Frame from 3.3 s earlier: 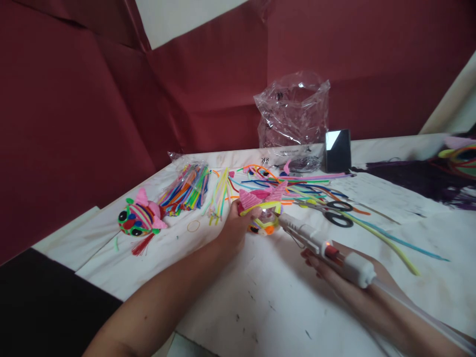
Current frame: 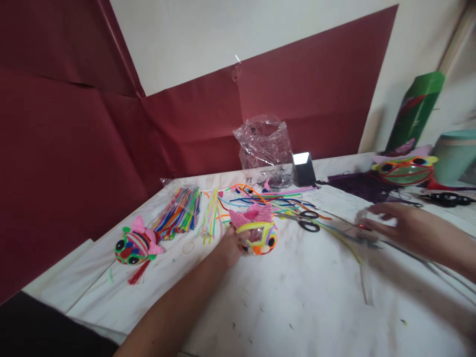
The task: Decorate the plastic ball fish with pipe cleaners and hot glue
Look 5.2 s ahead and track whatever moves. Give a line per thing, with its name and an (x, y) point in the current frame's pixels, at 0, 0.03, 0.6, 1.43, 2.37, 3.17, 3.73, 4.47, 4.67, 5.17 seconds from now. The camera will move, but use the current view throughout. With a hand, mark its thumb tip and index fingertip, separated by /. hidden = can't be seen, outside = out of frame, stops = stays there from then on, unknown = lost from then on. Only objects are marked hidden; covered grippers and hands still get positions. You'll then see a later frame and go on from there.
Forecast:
plastic ball fish with yellow trim and pink fins: (256, 233) (256, 233) (262, 229) (265, 240) (274, 229) (274, 229) (268, 230) (261, 233) stops
white hot glue gun: (370, 230) (370, 230) (385, 235) stops
left hand: (250, 234)/(247, 217) (252, 234)/(248, 217) (253, 238)/(246, 217) (232, 216)/(231, 226) (226, 213)/(225, 222) (242, 221)/(235, 216) (265, 244)/(248, 214) (260, 236)/(249, 216) stops
right hand: (356, 220)/(363, 218) (345, 223)/(347, 219) (277, 243)/(269, 232) (282, 243)/(280, 226) (350, 195)/(354, 191) (321, 206)/(330, 219) (291, 240)/(291, 239) (284, 250)/(282, 249) stops

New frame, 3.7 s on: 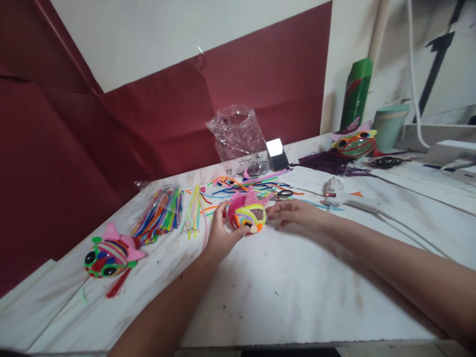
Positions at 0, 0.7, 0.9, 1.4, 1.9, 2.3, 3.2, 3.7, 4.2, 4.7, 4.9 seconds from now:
right hand: (269, 217)/(269, 218) (263, 228)/(262, 229) (263, 229)/(262, 229) (264, 231)/(262, 230) (264, 232)/(261, 230) (264, 233)/(261, 230) (264, 233)/(261, 231) (264, 234)/(261, 231) (265, 232)/(259, 230) (307, 205)/(304, 208) (304, 208)/(299, 207)

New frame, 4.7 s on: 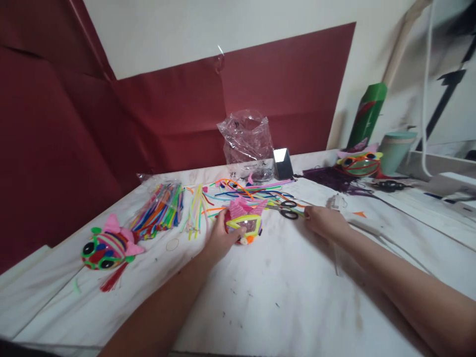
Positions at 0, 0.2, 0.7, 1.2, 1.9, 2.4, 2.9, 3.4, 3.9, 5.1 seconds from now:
plastic ball fish with yellow trim and pink fins: (244, 222) (243, 223) (243, 220) (245, 223) (243, 221) (242, 222) (243, 219) (243, 219) (243, 219) (250, 213)
left hand: (245, 228)/(234, 210) (244, 228)/(234, 211) (243, 227)/(233, 209) (244, 228)/(234, 210) (235, 222)/(222, 207) (221, 215)/(221, 226) (205, 211)/(208, 219) (214, 199)/(215, 200) (218, 207)/(215, 201) (252, 229)/(250, 197)
right hand: (310, 218)/(306, 220) (306, 220)/(301, 219) (320, 200)/(312, 197) (284, 217)/(281, 214) (254, 229)/(255, 216) (254, 231)/(257, 219) (259, 223)/(270, 233) (259, 222)/(261, 231) (258, 220)/(263, 224) (265, 225)/(260, 229)

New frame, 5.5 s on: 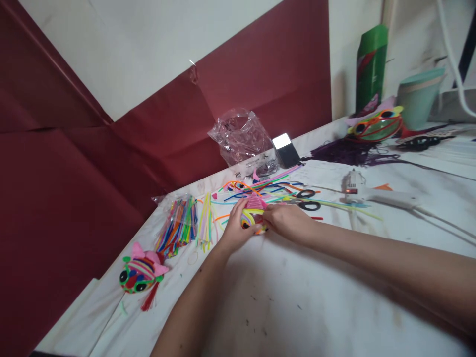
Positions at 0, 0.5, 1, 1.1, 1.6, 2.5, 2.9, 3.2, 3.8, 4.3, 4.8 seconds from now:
red pipe cleaner: (286, 217) (281, 223) (276, 229) (276, 230) (274, 236) stops
left hand: (259, 226)/(248, 200) (250, 219)/(241, 201) (252, 220)/(241, 202) (251, 219)/(241, 202) (253, 222)/(242, 203) (255, 223)/(243, 206) stops

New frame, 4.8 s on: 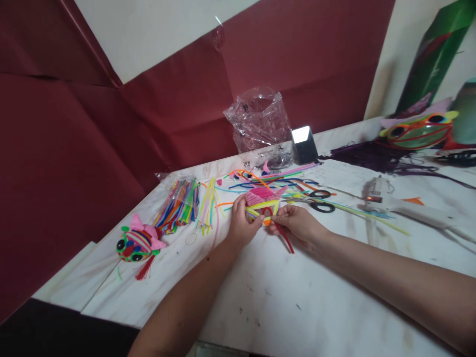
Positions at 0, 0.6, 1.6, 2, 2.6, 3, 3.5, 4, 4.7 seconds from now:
plastic ball fish with yellow trim and pink fins: (262, 206) (262, 204) (273, 197) (273, 197) (273, 197) (267, 197) (262, 200) stops
red pipe cleaner: (282, 232) (287, 226) (290, 219) (295, 226) (315, 237) (299, 227) (290, 222) (288, 224) (289, 227)
left hand: (260, 216)/(250, 195) (260, 217)/(248, 194) (268, 216)/(264, 218) (271, 215)/(266, 219) (275, 195)/(275, 188) (266, 207)/(262, 182) unknown
right hand: (267, 218)/(280, 213) (271, 213)/(281, 208) (274, 217)/(278, 224) (275, 218)/(280, 225) (297, 218)/(306, 224) (288, 207)/(293, 216) (275, 202)/(275, 209) stops

